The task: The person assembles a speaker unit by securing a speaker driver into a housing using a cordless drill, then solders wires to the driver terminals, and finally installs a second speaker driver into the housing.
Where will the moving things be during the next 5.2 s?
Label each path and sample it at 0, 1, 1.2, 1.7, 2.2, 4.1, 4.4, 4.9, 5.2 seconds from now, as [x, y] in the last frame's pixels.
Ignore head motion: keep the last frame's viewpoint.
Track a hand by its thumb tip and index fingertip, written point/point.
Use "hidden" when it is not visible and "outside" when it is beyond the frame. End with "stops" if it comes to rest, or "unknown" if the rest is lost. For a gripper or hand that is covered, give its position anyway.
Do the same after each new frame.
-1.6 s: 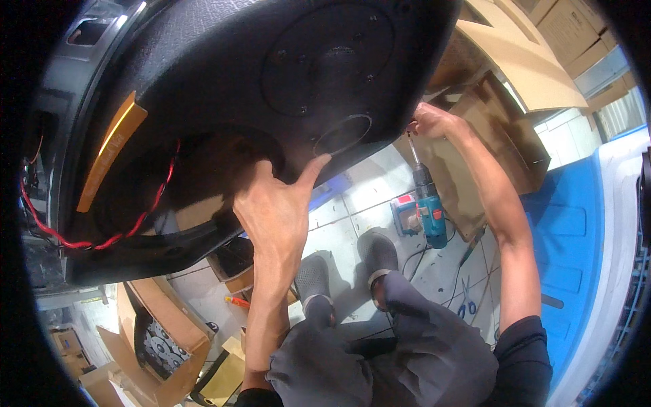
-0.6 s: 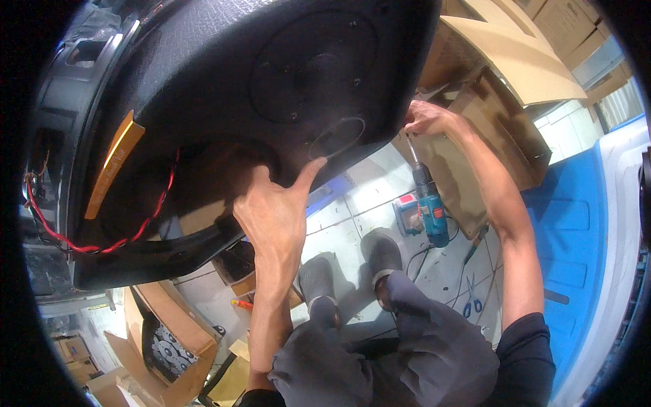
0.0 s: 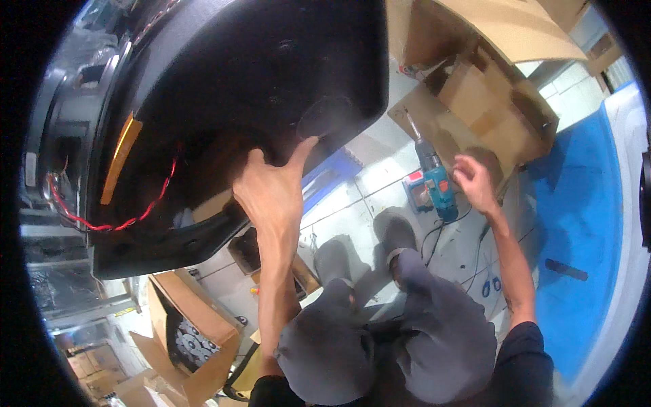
teal and black cordless drill: [436, 183] [436, 183] [436, 183] [438, 183] [437, 179] [458, 226] [453, 219] [450, 219] [446, 222]
left hand: [305, 143]/[269, 170] [297, 141]/[264, 168] [298, 141]/[264, 169] [299, 142]/[264, 170] [293, 144]/[253, 168] [304, 143]/[270, 180] [305, 139]/[272, 174] stops
right hand: [456, 171]/[457, 156] [398, 105]/[403, 111] [400, 104]/[406, 109] [442, 200]/[450, 178] [414, 196]/[418, 180] [441, 242]/[453, 225] [442, 234]/[454, 221] [442, 228]/[453, 223] [435, 227]/[445, 232]

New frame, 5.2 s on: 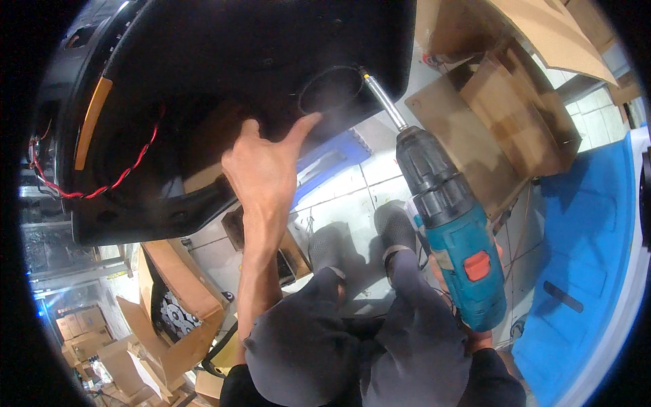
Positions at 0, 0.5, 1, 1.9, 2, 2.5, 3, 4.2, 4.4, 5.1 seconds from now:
teal and black cordless drill: [454, 229] [457, 229] [452, 231] [461, 217] [459, 217] [454, 213] [456, 217] [451, 263] [451, 264] [445, 268]
left hand: [309, 117]/[268, 147] [311, 118]/[269, 146] [311, 117]/[268, 146] [315, 118]/[270, 142] [315, 118]/[270, 142] [315, 117]/[268, 139] [317, 119]/[270, 139] [324, 203]/[331, 192] [325, 189]/[333, 181] [333, 173]/[344, 181]
right hand: [440, 230]/[448, 237] [438, 238]/[449, 241] [438, 243]/[455, 239] [431, 243]/[459, 225] [429, 241]/[460, 224] [439, 225]/[456, 199] [465, 214]/[478, 185] [449, 279]/[456, 271] [453, 273]/[469, 258] [444, 268]/[453, 273]

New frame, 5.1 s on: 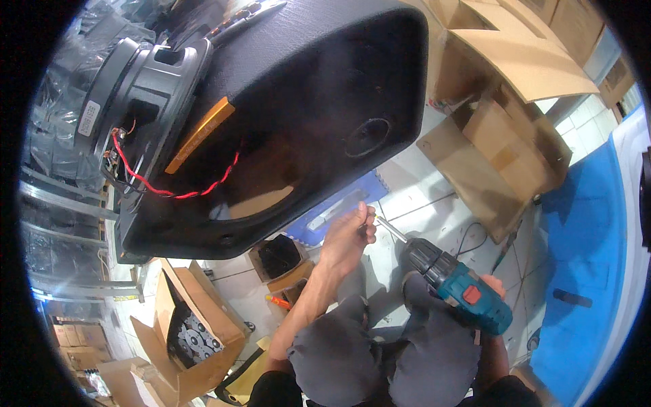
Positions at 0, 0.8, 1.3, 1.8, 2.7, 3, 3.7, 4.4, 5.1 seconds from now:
teal and black cordless drill: [460, 287] [459, 290] [459, 289] [461, 289] [441, 267] [441, 266] [448, 263] [449, 263] [439, 260]
left hand: [362, 206]/[371, 213] [358, 203]/[369, 216] [361, 206]/[372, 216] [359, 193]/[373, 206] [341, 147]/[362, 144] [341, 146]/[361, 144] [305, 139]/[309, 172] [314, 135]/[310, 170] [315, 137]/[314, 159]
right hand: [459, 287]/[468, 291] [457, 279]/[467, 292] [459, 282]/[468, 291] [455, 283]/[459, 284] [439, 258]/[441, 260] [439, 256]/[442, 259] [443, 259]/[444, 264] [435, 265]/[438, 267] [428, 251]/[437, 234]

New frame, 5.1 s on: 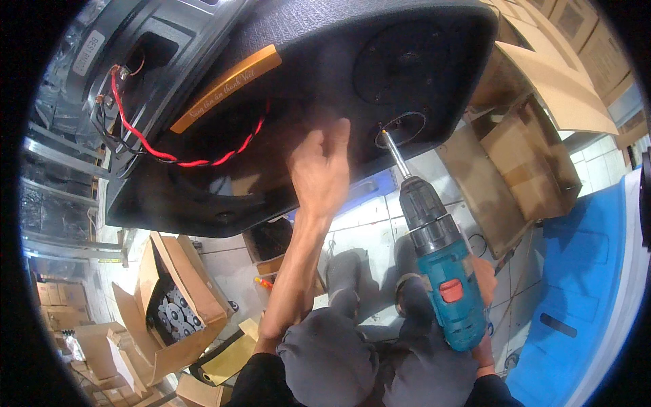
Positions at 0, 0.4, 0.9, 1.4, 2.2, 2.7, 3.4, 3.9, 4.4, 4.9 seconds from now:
teal and black cordless drill: [445, 269] [452, 279] [459, 297] [458, 301] [454, 302] [462, 297] [436, 267] [444, 263] [447, 261] [450, 259]
left hand: [344, 120]/[335, 143] [328, 153]/[332, 158] [382, 209]/[389, 200] [379, 198]/[384, 201] [384, 201]/[388, 206] [404, 175]/[412, 189] [409, 142]/[420, 143] [409, 148]/[422, 150] [350, 123]/[324, 154] [353, 122]/[325, 160]
right hand: [436, 258]/[445, 241] [448, 273]/[457, 246] [448, 290]/[463, 295] [457, 302]/[467, 302] [461, 300]/[467, 303] [451, 302]/[463, 296] [442, 270]/[452, 246] [447, 265]/[460, 241] [446, 261]/[456, 238] [436, 266]/[449, 250]

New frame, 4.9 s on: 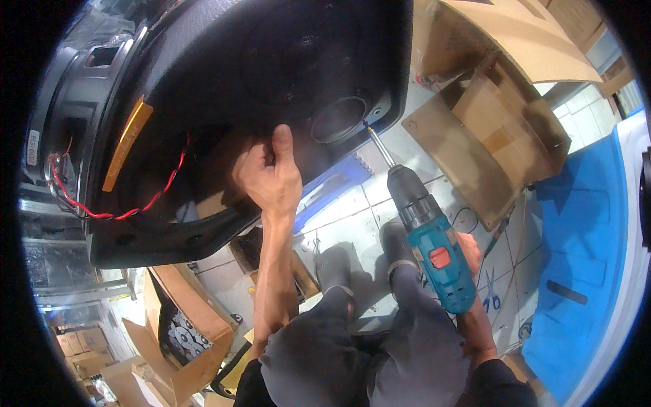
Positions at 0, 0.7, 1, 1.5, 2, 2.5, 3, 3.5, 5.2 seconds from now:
teal and black cordless drill: [434, 242] [433, 237] [440, 234] [436, 249] [447, 274] [447, 276] [441, 277] [442, 278] [424, 258]
left hand: [286, 124]/[274, 166] [280, 128]/[275, 156] [280, 204]/[292, 202] [326, 235]/[334, 230] [333, 219]/[341, 221] [334, 207]/[342, 196] [331, 198]/[341, 202] [336, 197]/[346, 199] [271, 152]/[285, 172]
right hand: [420, 251]/[431, 232] [433, 237]/[438, 210] [441, 241]/[444, 216] [441, 261]/[447, 246] [436, 289]/[447, 277] [443, 290]/[455, 275] [435, 293]/[449, 274] [429, 295]/[442, 273] [405, 269]/[418, 265]

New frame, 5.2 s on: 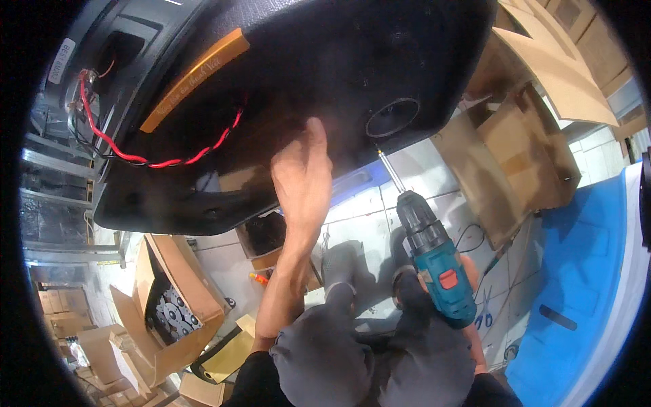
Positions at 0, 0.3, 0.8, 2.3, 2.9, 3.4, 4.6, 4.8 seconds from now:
teal and black cordless drill: [437, 260] [438, 254] [434, 249] [471, 241] [491, 263] [478, 287] [475, 226] [453, 197]
left hand: [317, 131]/[322, 154] [329, 125]/[329, 157] [331, 128]/[326, 162] [309, 264]/[313, 259] [340, 219]/[344, 205] [388, 198]/[396, 195] [350, 222]/[354, 223] [329, 249]/[334, 250]
right hand: [418, 269]/[430, 267] [418, 266]/[429, 257] [417, 258]/[428, 231] [478, 299]/[482, 300] [473, 304]/[483, 300] [456, 307]/[474, 296] [458, 242]/[460, 247] [441, 213]/[445, 209]

